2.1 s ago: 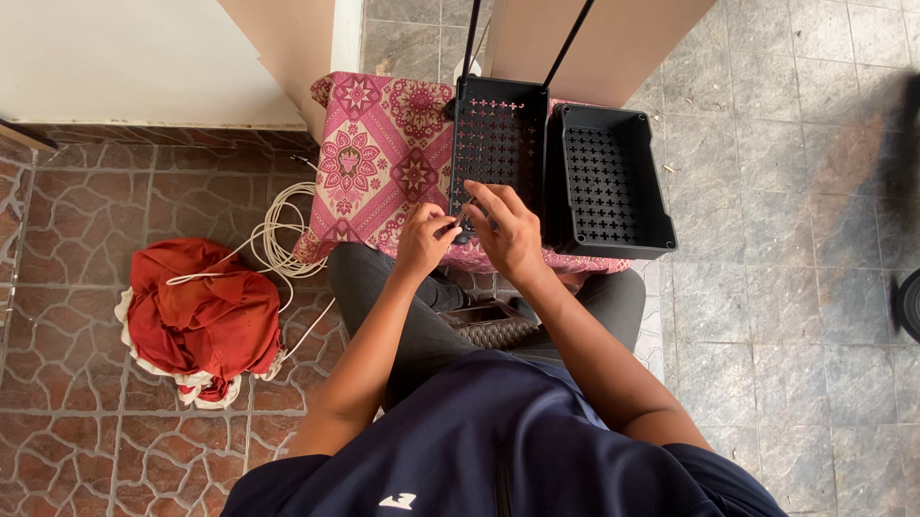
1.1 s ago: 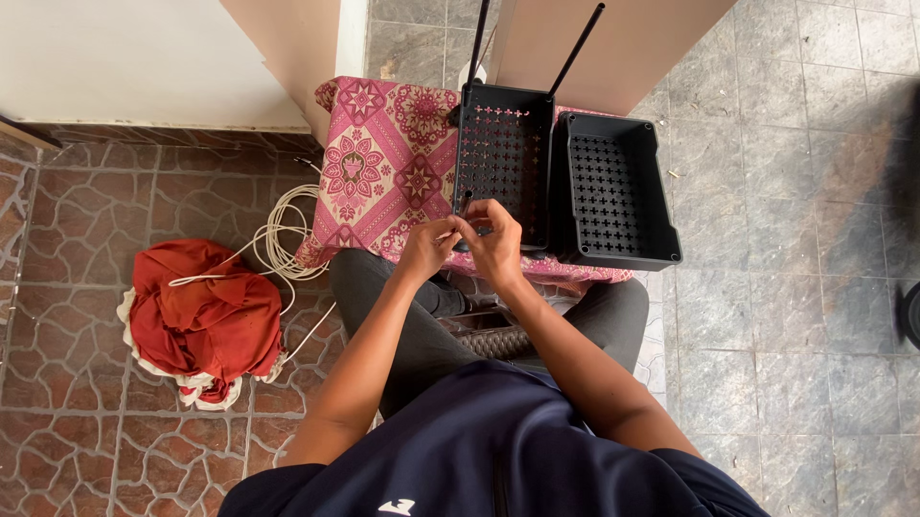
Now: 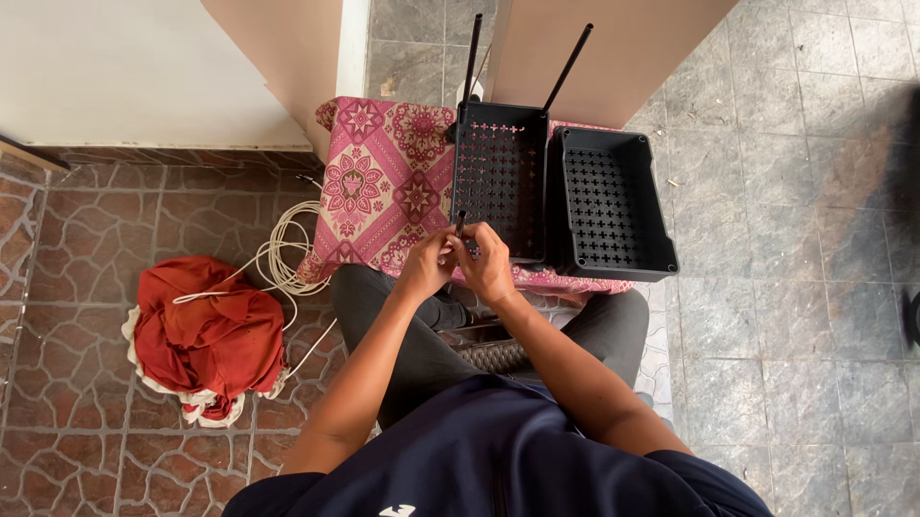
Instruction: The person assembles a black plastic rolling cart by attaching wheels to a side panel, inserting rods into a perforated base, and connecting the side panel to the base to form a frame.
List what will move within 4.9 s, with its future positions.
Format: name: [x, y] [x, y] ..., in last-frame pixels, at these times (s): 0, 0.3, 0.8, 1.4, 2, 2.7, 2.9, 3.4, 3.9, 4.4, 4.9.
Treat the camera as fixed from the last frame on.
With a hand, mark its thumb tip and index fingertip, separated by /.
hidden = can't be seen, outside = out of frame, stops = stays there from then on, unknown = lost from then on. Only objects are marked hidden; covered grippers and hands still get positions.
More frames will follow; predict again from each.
black rod: hidden hidden hidden hidden hidden hidden hidden [578, 184] [577, 177] [591, 182] [589, 248]
left hand: [455, 252]/[454, 239] [452, 250]/[454, 243] [454, 251]/[451, 247] [453, 250]/[454, 241] [448, 250]/[452, 244] [460, 266]/[447, 247] [490, 287]/[482, 283] [580, 243]/[576, 213] [575, 240]/[572, 211] [584, 207]/[588, 194] [584, 186]/[590, 168]
right hand: [453, 240]/[462, 237] [450, 244]/[463, 236] [448, 244]/[460, 238] [452, 240]/[460, 231] [452, 244]/[460, 235] [483, 271]/[489, 254] [542, 272]/[545, 257] [583, 233]/[577, 224] [571, 227]/[571, 227] [596, 247]/[597, 238] [580, 301]/[566, 295]

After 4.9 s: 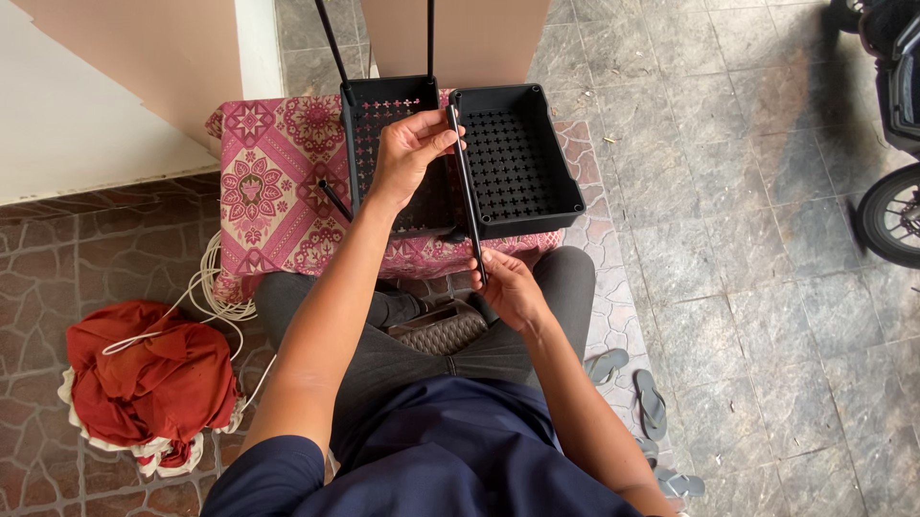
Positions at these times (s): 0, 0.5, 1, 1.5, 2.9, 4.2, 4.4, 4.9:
black perforated basket with wheels: [385, 144] [385, 144] [385, 144] [385, 144] [395, 153] [381, 164] stops
black rod: [467, 195] [456, 195] [441, 152] [457, 188] [480, 255] [448, 247] [444, 241] [424, 212]
left hand: [453, 135]/[457, 117] [447, 132]/[450, 106] [452, 168]/[431, 121] [447, 260]/[453, 234] [452, 233]/[448, 209] [439, 241]/[434, 228] stops
right hand: [487, 256]/[472, 252] [465, 260]/[462, 251] [474, 206]/[462, 204] [470, 148]/[478, 107] [488, 263]/[493, 255] [455, 254]/[467, 241] [446, 245]/[456, 231] [441, 205]/[452, 179]

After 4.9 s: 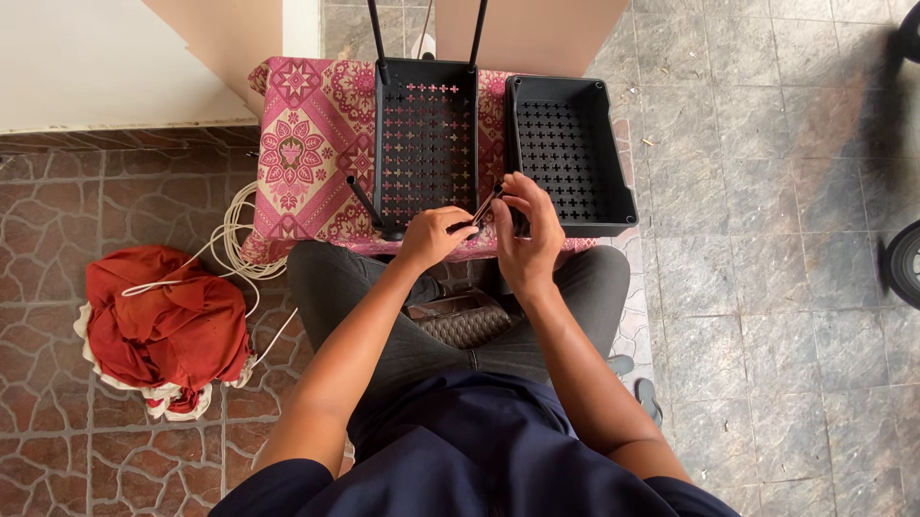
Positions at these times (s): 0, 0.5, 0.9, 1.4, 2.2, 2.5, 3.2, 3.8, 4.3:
right hand: [497, 199]/[515, 174] [486, 201]/[501, 174] [478, 207]/[483, 190] [477, 201]/[478, 179] [478, 210]/[480, 195] [474, 206]/[483, 193] [475, 198]/[481, 185] stops

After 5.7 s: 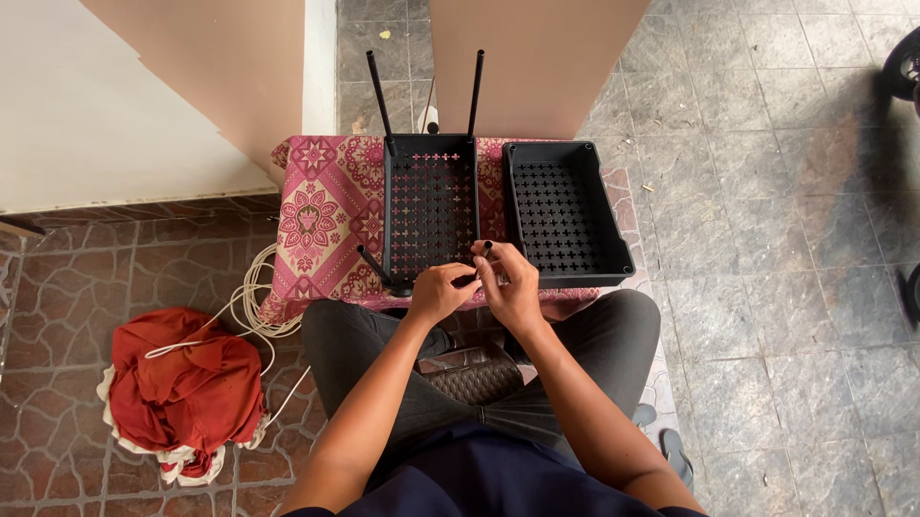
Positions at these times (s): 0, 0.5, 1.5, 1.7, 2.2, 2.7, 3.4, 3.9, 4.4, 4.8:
black perforated basket with wheels: [431, 211] [431, 211] [439, 207] [427, 214] [392, 218] [336, 222] [351, 221] [351, 214] [348, 206] [348, 204]
black rod: [483, 260] [485, 263] [492, 263] [484, 266] [451, 249] stops
left hand: [481, 281]/[475, 273] [482, 285]/[474, 276] [448, 289]/[447, 287] [439, 285]/[439, 281] [391, 264]/[374, 258] [362, 262]/[301, 245] [369, 243]/[312, 209] [358, 225]/[320, 200] [357, 219]/[318, 198] [413, 257]/[392, 233]
right hand: [478, 258]/[480, 246] [476, 259]/[488, 258] [471, 282]/[476, 266] [461, 292]/[466, 266] [417, 309]/[424, 280] [378, 304]/[381, 280] [361, 310]/[360, 297] [374, 313]/[373, 273] [433, 321]/[428, 294] [506, 311]/[506, 288]

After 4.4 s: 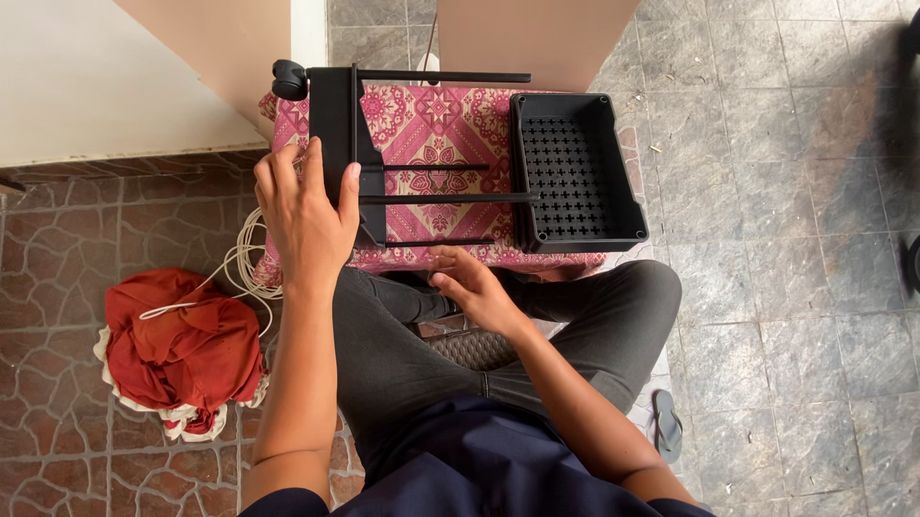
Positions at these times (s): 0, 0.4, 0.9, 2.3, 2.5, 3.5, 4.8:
black perforated basket with wheels: [345, 155] [346, 153] [346, 153] [346, 153] [346, 153] [359, 154] [346, 180]
black perforated basket: [576, 171] [576, 171] [576, 171] [584, 155] [600, 154] [684, 166] [552, 161]
left hand: [356, 165]/[314, 141] [416, 207]/[394, 181] [546, 235]/[526, 213] [543, 215]/[530, 179] [553, 220]/[543, 180] [386, 138]/[312, 77] [351, 197]/[303, 160]
right hand: [436, 277]/[430, 251] [510, 268]/[511, 244] [572, 247]/[599, 211] [628, 216]/[635, 198] [645, 218]/[658, 199] [759, 272]/[714, 260] [590, 214]/[571, 238]

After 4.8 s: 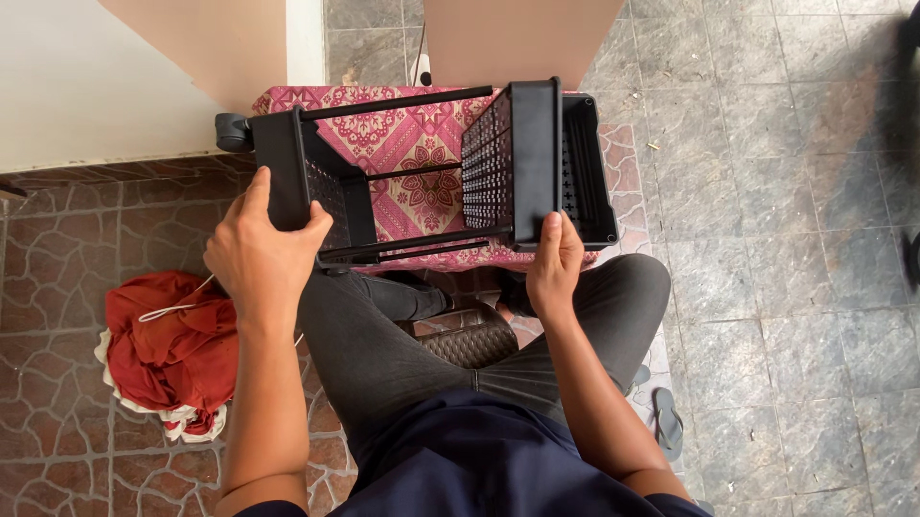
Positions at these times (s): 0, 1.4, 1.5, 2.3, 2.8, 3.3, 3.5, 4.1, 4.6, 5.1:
left hand: [312, 204]/[262, 168] [330, 192]/[299, 150] [358, 192]/[349, 157] [458, 234]/[461, 216] [463, 240]/[467, 222] [464, 243]/[468, 225] [463, 243]/[468, 225] [460, 242]/[461, 227] [460, 244]/[462, 230] [470, 232]/[463, 180]
right hand: [555, 218]/[538, 241] [553, 217]/[544, 246] [553, 217]/[544, 244] [557, 221]/[543, 248] [562, 215]/[547, 243] [552, 214]/[538, 241] [551, 216]/[536, 242] [533, 219]/[519, 210] stops

